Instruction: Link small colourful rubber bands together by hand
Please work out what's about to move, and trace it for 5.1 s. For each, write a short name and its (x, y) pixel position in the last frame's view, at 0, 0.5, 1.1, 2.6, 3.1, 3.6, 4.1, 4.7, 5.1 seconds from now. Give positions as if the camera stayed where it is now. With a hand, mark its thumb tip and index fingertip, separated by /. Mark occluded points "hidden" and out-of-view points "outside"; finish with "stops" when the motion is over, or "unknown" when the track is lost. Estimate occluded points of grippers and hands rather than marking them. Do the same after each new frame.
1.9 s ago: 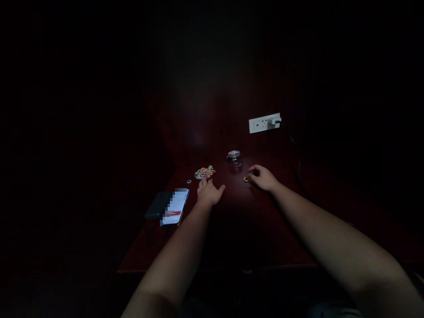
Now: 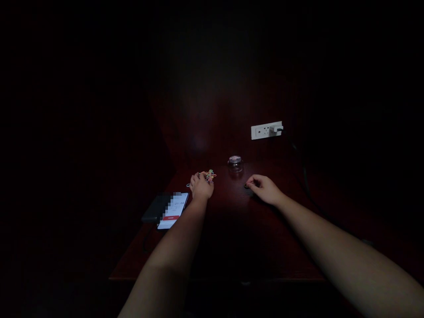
black and yellow rubber band chain: (247, 187) (247, 188) (247, 187) (238, 190) (240, 191) (240, 192) (241, 193) (240, 192) (240, 189)
left hand: (212, 181)/(205, 173) (205, 177)/(206, 174) (203, 186)/(203, 179) (234, 191)/(232, 187) (239, 196)/(235, 190) (238, 196)/(237, 193) stops
right hand: (248, 184)/(247, 186) (247, 185)/(247, 187) (247, 185)/(246, 186) (240, 192)/(238, 189) (240, 193)/(238, 192) (240, 192)/(240, 192) stops

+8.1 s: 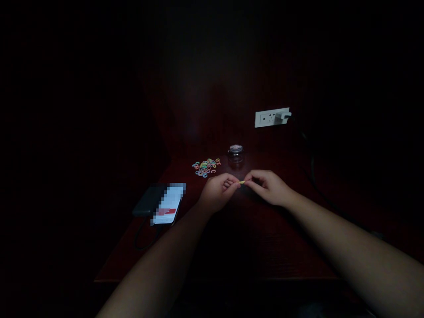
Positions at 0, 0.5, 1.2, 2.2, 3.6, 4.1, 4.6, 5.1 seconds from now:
left hand: (240, 185)/(239, 184) (238, 184)/(237, 183) (241, 187)/(241, 183) (240, 186)/(238, 185) (244, 188)/(243, 192) stops

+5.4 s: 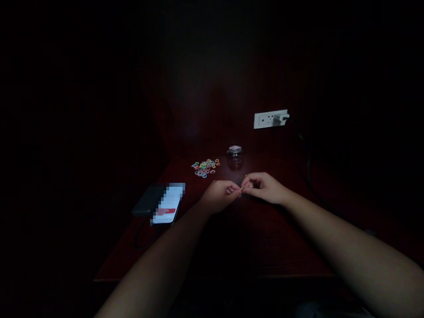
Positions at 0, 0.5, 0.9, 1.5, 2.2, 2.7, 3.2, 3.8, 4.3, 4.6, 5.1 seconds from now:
purple rubber band: hidden hidden hidden hidden hidden hidden (207, 173) (236, 180) (238, 187) (238, 185) (240, 182)
left hand: (241, 193)/(241, 194) (235, 194)/(232, 187) (236, 189)/(235, 181) (211, 177)/(210, 178) (213, 177)/(203, 174) (210, 179)/(205, 172) (212, 173)/(208, 169) (235, 186)/(228, 181) (241, 192)/(234, 186) (239, 189)/(236, 183) (239, 185)/(238, 181)

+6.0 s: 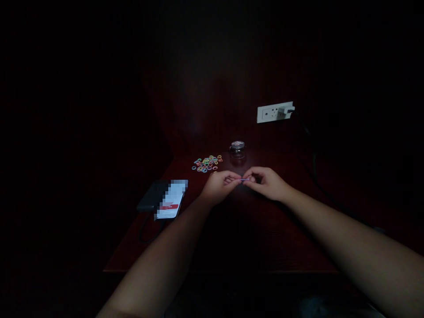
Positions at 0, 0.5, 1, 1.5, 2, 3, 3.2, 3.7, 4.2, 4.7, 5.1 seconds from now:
black and yellow rubber band chain: (244, 180) (244, 181) (248, 175) (246, 180) (245, 182) (245, 182) (245, 181) (246, 180) (247, 179) (251, 174) (250, 184)
right hand: (244, 182)/(244, 182) (244, 184)/(245, 184) (248, 179)/(250, 180) (245, 184)/(246, 186) (245, 185)/(246, 185) (245, 183)/(245, 184) (245, 183)/(246, 184) (245, 183)/(245, 183) (246, 180)/(247, 181) (255, 166)/(258, 166) (246, 181)/(247, 181)

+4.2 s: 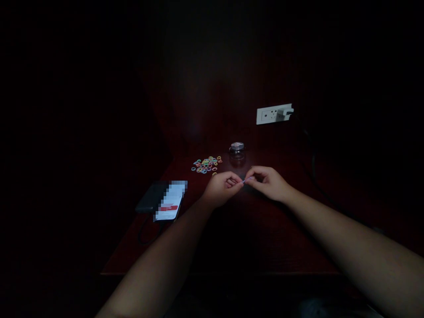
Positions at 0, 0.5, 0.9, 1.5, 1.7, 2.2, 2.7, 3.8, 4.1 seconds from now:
right hand: (246, 181)/(247, 182) (255, 166)/(258, 167) (246, 182)/(246, 182) (245, 184)/(246, 183) (244, 185)/(245, 186) (244, 186)/(246, 186) (244, 183)/(245, 182) (243, 185)/(245, 187) (244, 185)/(246, 188)

